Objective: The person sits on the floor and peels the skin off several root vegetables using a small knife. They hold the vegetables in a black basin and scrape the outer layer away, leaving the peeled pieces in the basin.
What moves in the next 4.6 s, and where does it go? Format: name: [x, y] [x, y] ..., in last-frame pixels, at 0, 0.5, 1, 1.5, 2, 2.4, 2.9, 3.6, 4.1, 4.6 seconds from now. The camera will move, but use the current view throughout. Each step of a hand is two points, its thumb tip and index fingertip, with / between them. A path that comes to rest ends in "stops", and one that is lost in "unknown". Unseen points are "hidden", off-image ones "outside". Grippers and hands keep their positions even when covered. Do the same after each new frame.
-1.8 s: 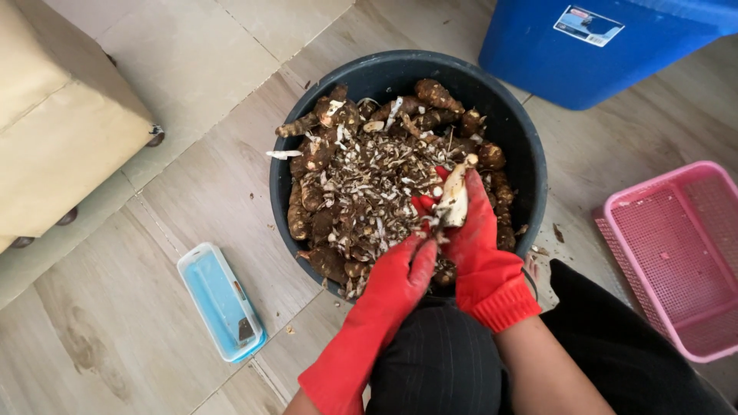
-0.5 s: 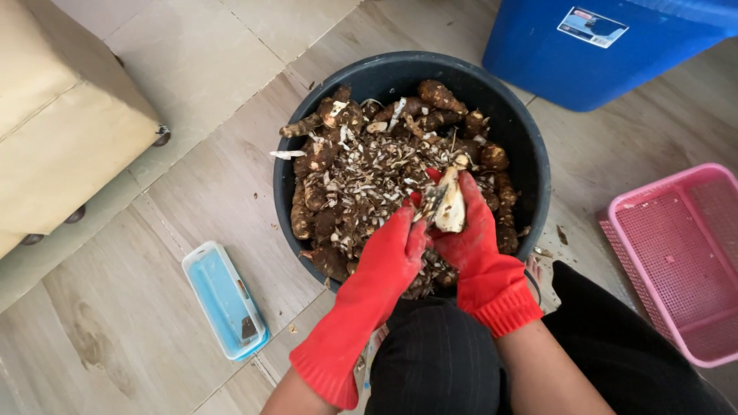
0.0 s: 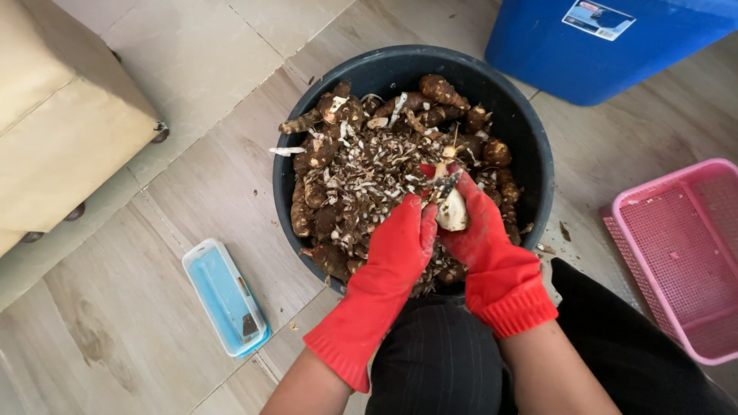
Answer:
peeled white taro root: [451, 203] [445, 194] [470, 184] [462, 186] [461, 188] [448, 207] [442, 219] [433, 221] stops
yellow-handled peeling knife: [431, 197] [419, 209] [383, 254] [389, 252] [381, 249] [419, 224] [403, 225] [402, 229] [401, 225] [395, 232]
left hand: [436, 212]/[419, 198] [455, 219]/[437, 218] [415, 254]/[416, 237] [412, 253]/[420, 226] [413, 247]/[415, 231] [428, 229]/[425, 208] [412, 231]/[403, 200] [419, 240]/[388, 184] [422, 235]/[396, 178] [416, 243]/[398, 192]
right hand: [416, 216]/[433, 164] [462, 166]/[446, 163] [490, 156]/[454, 145] [483, 157]/[453, 147] [492, 160]/[458, 148] [436, 198]/[441, 168] [442, 198]/[439, 184] [409, 252]/[408, 189] [401, 256]/[401, 212] [417, 252]/[417, 205]

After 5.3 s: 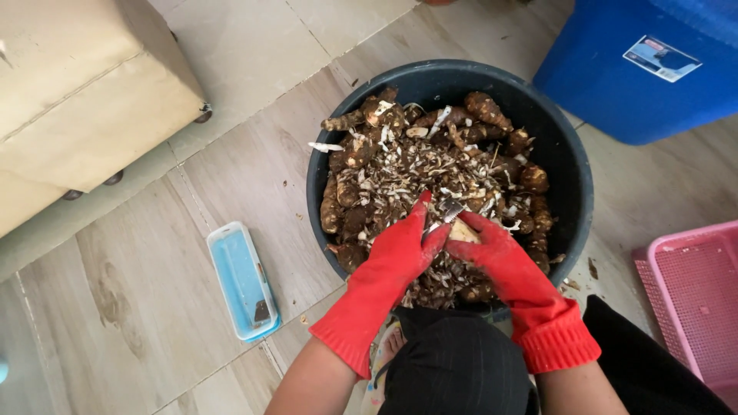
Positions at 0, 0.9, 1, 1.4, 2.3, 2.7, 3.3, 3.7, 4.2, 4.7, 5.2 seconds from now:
peeled white taro root: [461, 229] [463, 231] [463, 230] [466, 232] [467, 231] [461, 235] [485, 251] [487, 247] [486, 241] [492, 245] [496, 243]
yellow-handled peeling knife: [435, 227] [436, 222] [428, 210] [442, 224] [423, 260] [426, 274] [448, 241] [452, 247] [451, 246] [450, 224] [444, 246]
left hand: [447, 228]/[427, 195] [458, 226]/[439, 190] [455, 218]/[435, 199] [472, 235]/[439, 203] [455, 240]/[449, 213] [444, 213]/[451, 214] [471, 257]/[460, 204] [472, 262]/[468, 201] [477, 260]/[457, 219] [476, 242]/[466, 208] [473, 244]/[475, 199]
right hand: [445, 249]/[454, 215] [435, 254]/[449, 213] [439, 250]/[453, 209] [455, 237]/[454, 221] [450, 260]/[459, 217] [441, 262]/[445, 217] [485, 228]/[467, 243] [495, 225]/[475, 248] [493, 225]/[473, 239] [502, 229]/[478, 245] [508, 224]/[480, 243]

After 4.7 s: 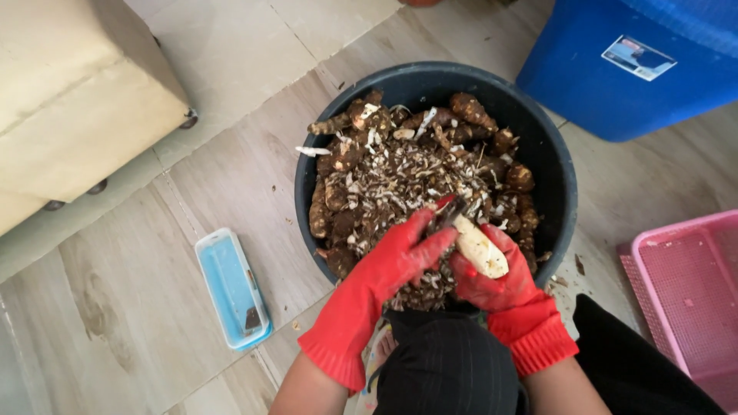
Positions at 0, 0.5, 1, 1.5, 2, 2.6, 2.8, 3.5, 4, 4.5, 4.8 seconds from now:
peeled white taro root: [479, 247] [482, 245] [486, 238] [476, 232] [481, 233] [556, 213] [656, 325] outside hidden hidden hidden
yellow-handled peeling knife: [435, 227] [430, 249] [440, 249] [406, 265] [443, 243] [397, 279] [393, 276] [368, 290] [384, 283] [408, 265] [425, 258]
brown tapered taro root: [526, 227] [526, 227] [526, 227] [526, 227] [526, 227] [526, 227] [526, 227] [526, 227] [526, 227] [525, 237] [499, 230]
left hand: [460, 244]/[451, 211] [457, 246]/[458, 201] [465, 251]/[461, 200] [425, 221]/[418, 200] [471, 249]/[455, 204] [423, 224]/[411, 229] [404, 230]/[416, 241] [389, 255]/[377, 240] [403, 246]/[386, 236] [414, 236]/[412, 214] [450, 202]/[441, 186]
right hand: [488, 230]/[465, 247] [493, 225]/[466, 245] [494, 219]/[480, 238] [490, 219]/[447, 210] [492, 208]/[470, 235] [545, 228]/[544, 190] [673, 342]/[660, 296] outside [511, 283]/[511, 253] [548, 248]/[531, 229] [532, 226]/[498, 207]

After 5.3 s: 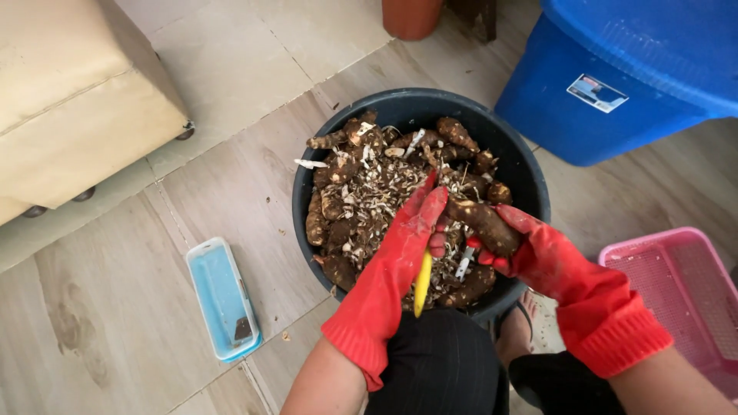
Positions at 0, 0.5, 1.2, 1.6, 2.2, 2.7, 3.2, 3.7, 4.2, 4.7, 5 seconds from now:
yellow-handled peeling knife: [428, 254] [425, 254] [476, 192] [485, 196] [497, 195] [493, 201] [367, 250] stops
brown tapered taro root: [484, 225] [478, 210] [499, 196] [497, 201] [510, 194] [516, 193] [560, 181] [556, 190] [548, 199] [549, 201] [519, 210]
white Y-shaped peeler: [466, 259] [466, 259] [466, 259] [466, 259] [466, 259] [466, 259] [466, 259] [466, 259] [461, 237] [473, 232] [450, 197]
left hand: [447, 186]/[445, 179] [443, 184]/[447, 201] [504, 200]/[483, 142] [521, 226]/[498, 140] [521, 211]/[515, 145] [509, 207]/[506, 167] [448, 226]/[435, 208] [469, 278]/[453, 271] [468, 266]/[456, 257] [470, 253]/[467, 229] [431, 222]/[434, 205]
right hand: [499, 208]/[480, 213] [476, 205]/[477, 196] [497, 171]/[486, 178] [499, 178]/[493, 184] [522, 171]/[510, 186] [526, 176]/[508, 181] [571, 174]/[553, 173] [569, 182]/[552, 182] [562, 192]/[546, 191] [558, 187]/[542, 193] [517, 210]/[516, 200]

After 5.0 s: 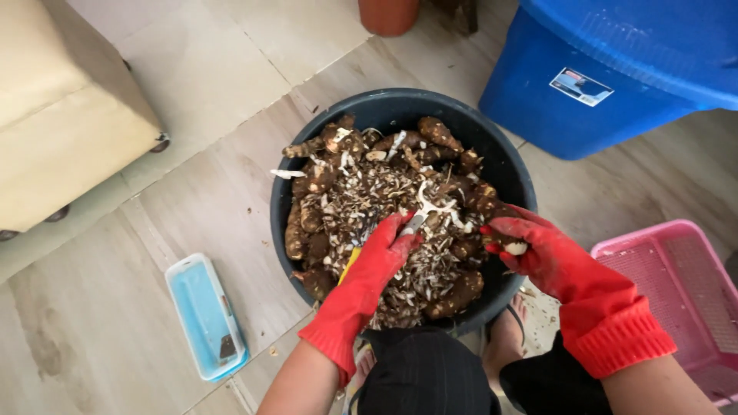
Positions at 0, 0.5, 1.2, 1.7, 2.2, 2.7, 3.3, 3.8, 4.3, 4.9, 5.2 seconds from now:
brown tapered taro root: [499, 222] [496, 200] [498, 197] [461, 236] [469, 235] [477, 239] [474, 235] [473, 238] [472, 231] [476, 242] [471, 236]
white Y-shaped peeler: [423, 213] [422, 236] [385, 241] [422, 238] [436, 224] [445, 228] [426, 208] [437, 221] [392, 205] [453, 231] [420, 196]
left hand: [409, 236]/[413, 216] [399, 240]/[408, 216] [364, 230]/[362, 234] [421, 193]/[393, 215] [431, 197]/[405, 207] [449, 204]/[416, 222] [423, 197]/[403, 212] [443, 204]/[417, 223] [391, 191]/[372, 210] [454, 195]/[426, 211] [414, 178]/[389, 195]
right hand: [496, 222]/[497, 210] [486, 201]/[497, 182] [467, 230]/[493, 184] [444, 281]/[451, 217] [435, 275]/[451, 223] [452, 279]/[464, 219] [467, 271]/[470, 223] [474, 269]/[462, 216] [477, 259]/[463, 209] [451, 269]/[459, 227] [450, 272]/[459, 229]

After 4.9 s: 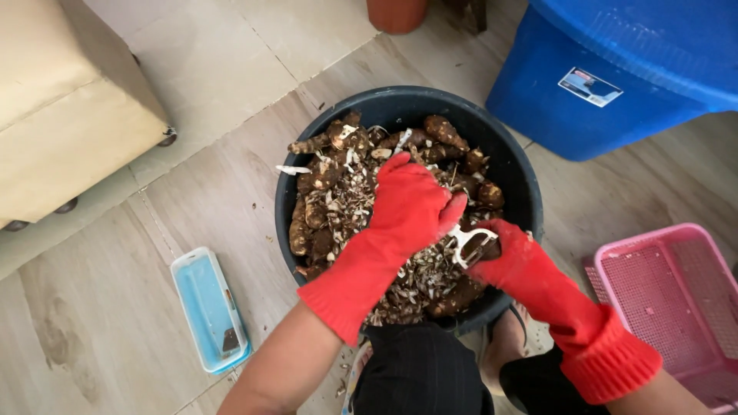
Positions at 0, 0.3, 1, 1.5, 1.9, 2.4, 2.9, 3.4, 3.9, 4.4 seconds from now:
brown tapered taro root: [481, 244] [476, 238] [477, 251] [471, 246] [469, 247] [468, 247] [463, 245] [477, 243] [467, 250] [474, 241]
white Y-shaped peeler: [460, 236] [424, 201] [445, 234] [398, 204] [411, 207] [431, 224] [442, 223] [433, 208] [433, 211] [418, 212]
left hand: [459, 197]/[430, 213] [419, 180]/[394, 196] [438, 196]/[415, 213] [401, 187]/[381, 203] [409, 186]/[387, 207] [424, 199]/[396, 219] [451, 194]/[461, 209] [439, 173]/[417, 191] [428, 184]/[414, 193] [416, 187]/[391, 199]
right hand: [455, 271]/[464, 228] [454, 274]/[464, 231] [465, 274]/[470, 227] [482, 271]/[467, 226] [487, 272]/[467, 227] [488, 271]/[468, 229] [437, 267]/[451, 228] [453, 287]/[461, 234] [467, 281]/[467, 242] [453, 261]/[464, 228]

